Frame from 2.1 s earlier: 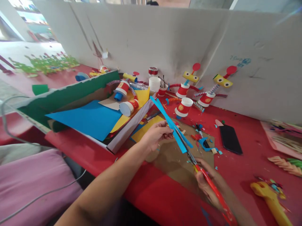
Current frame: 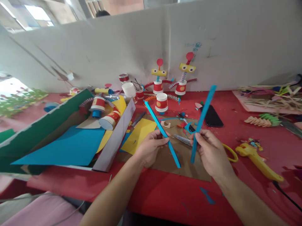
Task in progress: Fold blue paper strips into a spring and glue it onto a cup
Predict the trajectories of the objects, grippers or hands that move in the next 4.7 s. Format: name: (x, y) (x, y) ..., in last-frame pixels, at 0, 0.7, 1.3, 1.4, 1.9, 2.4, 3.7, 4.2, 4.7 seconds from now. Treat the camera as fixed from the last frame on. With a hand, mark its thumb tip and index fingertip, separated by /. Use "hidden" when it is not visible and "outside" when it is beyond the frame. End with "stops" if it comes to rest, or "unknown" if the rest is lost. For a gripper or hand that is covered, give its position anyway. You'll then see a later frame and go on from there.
blue paper strip: (201, 122) (172, 142) (183, 144) (177, 136) (165, 115) (185, 133) (139, 115) (160, 125) (148, 131)
blue paper strip: (163, 134) (178, 155) (178, 155) (178, 155) (178, 155) (175, 144) (223, 85) (231, 94) (219, 99)
left hand: (172, 139)/(170, 137) (175, 151)/(177, 150) (178, 155)/(179, 158) (172, 145)/(173, 150) (169, 141)/(170, 139) (168, 142)/(168, 147) (159, 125)/(161, 123) (180, 132)/(176, 129) (185, 139)/(182, 135)
right hand: (196, 132)/(197, 134) (179, 144)/(176, 141) (200, 131)/(198, 135) (196, 132)/(190, 134) (185, 143)/(182, 145) (190, 138)/(186, 137) (204, 128)/(203, 129) (191, 134)/(190, 135) (187, 139)/(186, 138)

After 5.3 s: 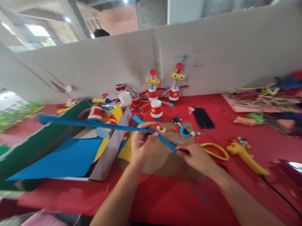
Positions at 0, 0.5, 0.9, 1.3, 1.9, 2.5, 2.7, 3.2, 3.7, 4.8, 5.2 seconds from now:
blue paper strip: (101, 126) (185, 120) (196, 155) (186, 170) (189, 171) (183, 173) (183, 173) (173, 176) stops
blue paper strip: (159, 136) (156, 146) stops
yellow hot glue gun: (244, 156) (240, 150) (244, 150) (272, 180) (223, 204) (210, 194) (212, 194) (207, 191) (200, 193) (211, 187) (199, 191)
left hand: (159, 133)/(155, 124) (181, 150)/(183, 149) (167, 164)/(167, 172) (162, 180)/(168, 172) (165, 181)/(169, 177) (159, 188)/(165, 182) (160, 187)/(164, 181) (149, 193)/(154, 185) stops
right hand: (179, 152)/(175, 154) (237, 151)/(233, 142) (249, 158)/(252, 151) (261, 194)/(263, 191) (221, 216)/outside (206, 203)/(213, 223) (208, 204)/(216, 225) (201, 200)/(206, 215) (195, 201)/(209, 225) (205, 196)/(211, 214) (194, 200)/(202, 217)

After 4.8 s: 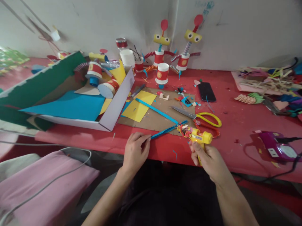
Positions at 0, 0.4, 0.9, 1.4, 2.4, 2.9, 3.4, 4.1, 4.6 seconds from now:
blue paper strip: (168, 130) (167, 130) (167, 130) (167, 130) (158, 132) stops
yellow hot glue gun: (199, 137) (189, 140) (189, 137) (186, 141) (170, 142) (156, 149) (156, 150) (168, 144) (175, 145)
left hand: (149, 139)/(152, 136) (148, 139)/(152, 136) (148, 139)/(152, 136) (149, 139)/(152, 135) (132, 147)/(137, 141) (131, 144)/(136, 143) stops
right hand: (192, 143)/(194, 155) (184, 145)/(187, 156) (183, 142)/(189, 156) (181, 145)/(188, 159) (167, 149)/(171, 156) (153, 155)/(162, 167) (152, 156)/(162, 169) (166, 148)/(175, 163) (172, 150)/(183, 163)

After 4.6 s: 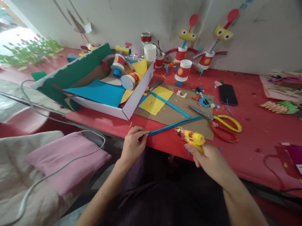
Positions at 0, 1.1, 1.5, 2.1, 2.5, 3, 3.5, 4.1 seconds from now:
blue paper strip: (174, 125) (226, 81) (210, 94) (222, 89) (221, 91) (200, 89) (192, 83) (197, 82)
yellow hot glue gun: (193, 139) (261, 133) stops
left hand: (147, 133)/(151, 132) (186, 74)/(193, 80) (203, 89)/(199, 93) (183, 74)/(181, 78) (187, 77)/(196, 76) (196, 83)/(193, 87) (187, 80)/(185, 81) (199, 84)/(199, 82)
right hand: (188, 144)/(197, 159) (223, 78)/(221, 81) (205, 91)/(204, 92) (216, 88)/(216, 90) (217, 86)/(217, 89) (210, 89)/(212, 92) (210, 91)/(215, 89) (247, 81)/(234, 86)

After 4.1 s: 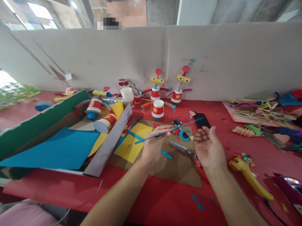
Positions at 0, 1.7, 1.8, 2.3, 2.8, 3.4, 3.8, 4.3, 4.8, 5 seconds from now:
blue paper strip: (169, 131) (166, 160) (166, 158) (152, 144) (177, 157) (171, 153) (166, 140) (152, 134) (156, 131) (157, 128)
left hand: (171, 132)/(171, 130) (178, 149)/(172, 148) (184, 151)/(178, 156) (159, 127)/(158, 130) (173, 138)/(171, 136) (156, 124)/(152, 127) (171, 136)/(168, 136) (147, 120)/(144, 124) (138, 114)/(143, 119) (157, 125)/(154, 128)
right hand: (213, 126)/(204, 128) (177, 142)/(177, 142) (177, 141)/(177, 143) (168, 155)/(165, 153) (168, 148)/(169, 153) (167, 148)/(165, 155) (170, 146)/(169, 154) (168, 150)/(167, 157) (175, 149)/(175, 156) (174, 146)/(174, 153)

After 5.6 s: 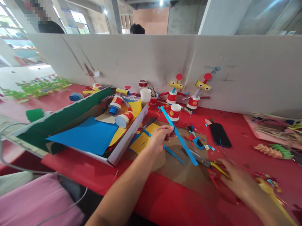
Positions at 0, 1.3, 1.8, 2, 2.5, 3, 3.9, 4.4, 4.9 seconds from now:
scissors with red and yellow handles: (211, 166) (241, 170) (241, 170) (241, 170) (216, 170) (221, 173) (217, 171) (213, 169) (216, 170)
blue paper strip: (179, 136) (189, 162) (192, 155) (188, 151) (191, 154) (190, 148) (188, 144) stops
left hand: (177, 127)/(174, 130) (177, 129)/(172, 132) (190, 142)/(185, 143) (186, 138)/(183, 139) (188, 139)/(182, 139) (186, 137)/(181, 137) stops
right hand: (223, 172)/(215, 162) (182, 153)/(184, 163) (187, 148)/(185, 157) (200, 153)/(195, 152) (232, 187)/(217, 166) (207, 182)/(212, 164) (203, 180)/(204, 161) (203, 181)/(202, 163) (203, 183)/(203, 162)

